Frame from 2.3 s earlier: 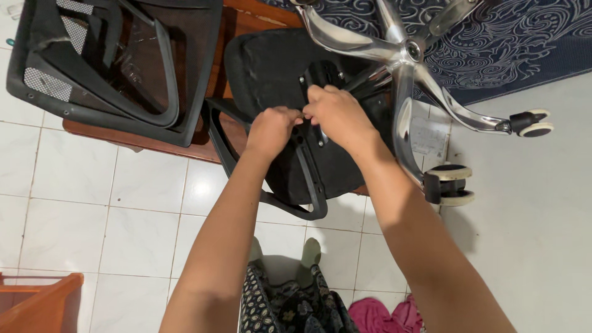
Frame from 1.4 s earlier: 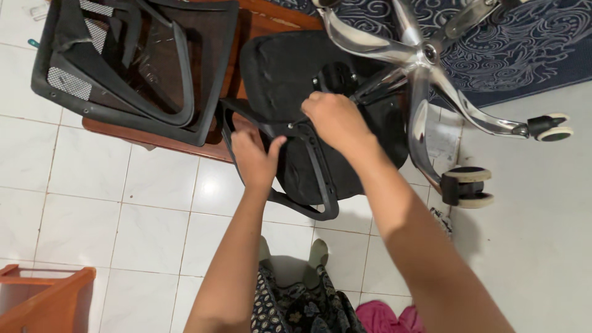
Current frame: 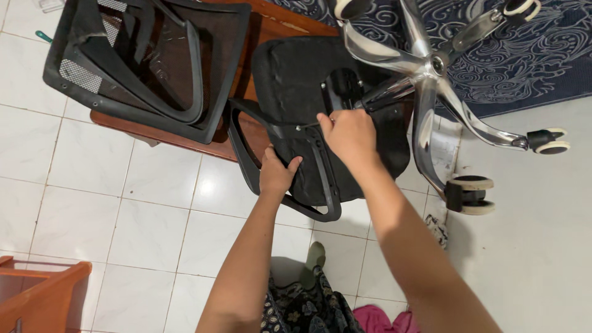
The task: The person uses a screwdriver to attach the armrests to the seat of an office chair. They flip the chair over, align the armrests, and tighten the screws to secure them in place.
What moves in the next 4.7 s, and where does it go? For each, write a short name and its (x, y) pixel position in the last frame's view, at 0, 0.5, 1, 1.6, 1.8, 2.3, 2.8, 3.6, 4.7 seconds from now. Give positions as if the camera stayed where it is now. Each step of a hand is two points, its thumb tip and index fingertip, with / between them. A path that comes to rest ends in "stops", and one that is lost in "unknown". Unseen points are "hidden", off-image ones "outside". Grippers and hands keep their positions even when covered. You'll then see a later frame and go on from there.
metal hex key: (311, 125) (309, 120) (309, 119) (309, 121) (316, 114) (316, 120) (314, 118) (312, 123) (340, 161)
left hand: (301, 160)/(271, 146) (297, 159)/(278, 150) (297, 159)/(274, 151) (288, 128)/(269, 139) (288, 128)/(272, 134) (290, 129)/(275, 137) stops
right hand: (323, 117)/(331, 124) (324, 105)/(325, 91) (325, 112)/(319, 111) (321, 118)/(326, 125) (328, 112)/(329, 109) (325, 108)/(331, 107) (318, 106)/(323, 106) (320, 111)/(326, 108) (339, 119)/(336, 115)

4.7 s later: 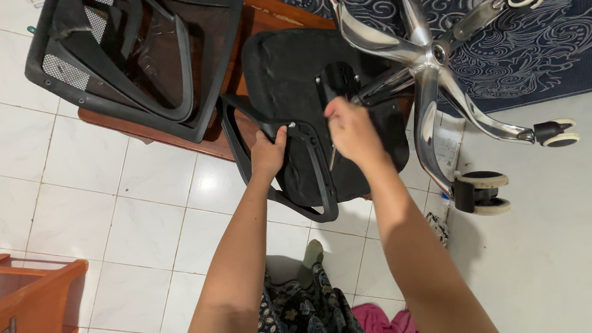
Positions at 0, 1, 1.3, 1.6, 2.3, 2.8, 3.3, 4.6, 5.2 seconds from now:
metal hex key: (333, 157) (321, 165) (321, 167) (322, 168) (322, 168) (321, 169) (321, 168) (333, 177) (331, 176)
silver screw: (291, 124) hidden hidden (293, 127) (293, 127) (293, 127) (293, 126) (318, 152) (326, 152)
office chair seat with chrome wheeled base: (343, 97) (343, 97) (343, 97) (343, 97) (343, 97) (343, 97) (343, 97) (344, 108) (341, 109)
left hand: (285, 127)/(269, 135) (286, 128)/(270, 137) (286, 128)/(271, 138) (287, 129)/(271, 139) (286, 129)/(271, 139) (285, 129)/(270, 139) (286, 129)/(271, 139) (299, 138)/(266, 126) (301, 140)/(269, 134)
right hand: (331, 114)/(329, 110) (293, 125)/(294, 124) (292, 125)/(294, 117) (292, 127)/(293, 124) (292, 126)/(294, 124) (297, 129)/(292, 122) (291, 130)/(294, 121) (325, 149)/(327, 152) (334, 149)/(330, 158)

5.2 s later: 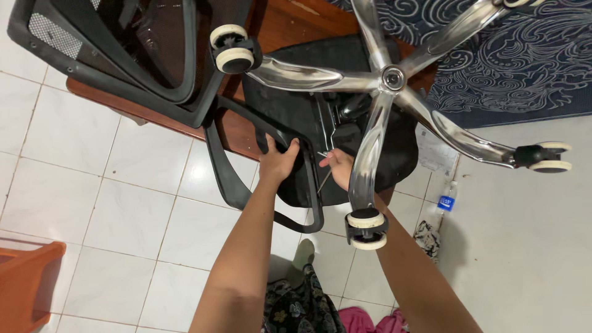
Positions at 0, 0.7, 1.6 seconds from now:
metal hex key: (325, 180) hidden outside
silver screw: (322, 154) (304, 173) outside
black plastic loop armrest: (265, 166) (252, 169) (145, 320)
left hand: (298, 141)/(265, 131) (251, 157)/(242, 153) outside
right hand: (331, 153)/(326, 162) (310, 178)/(311, 177) outside

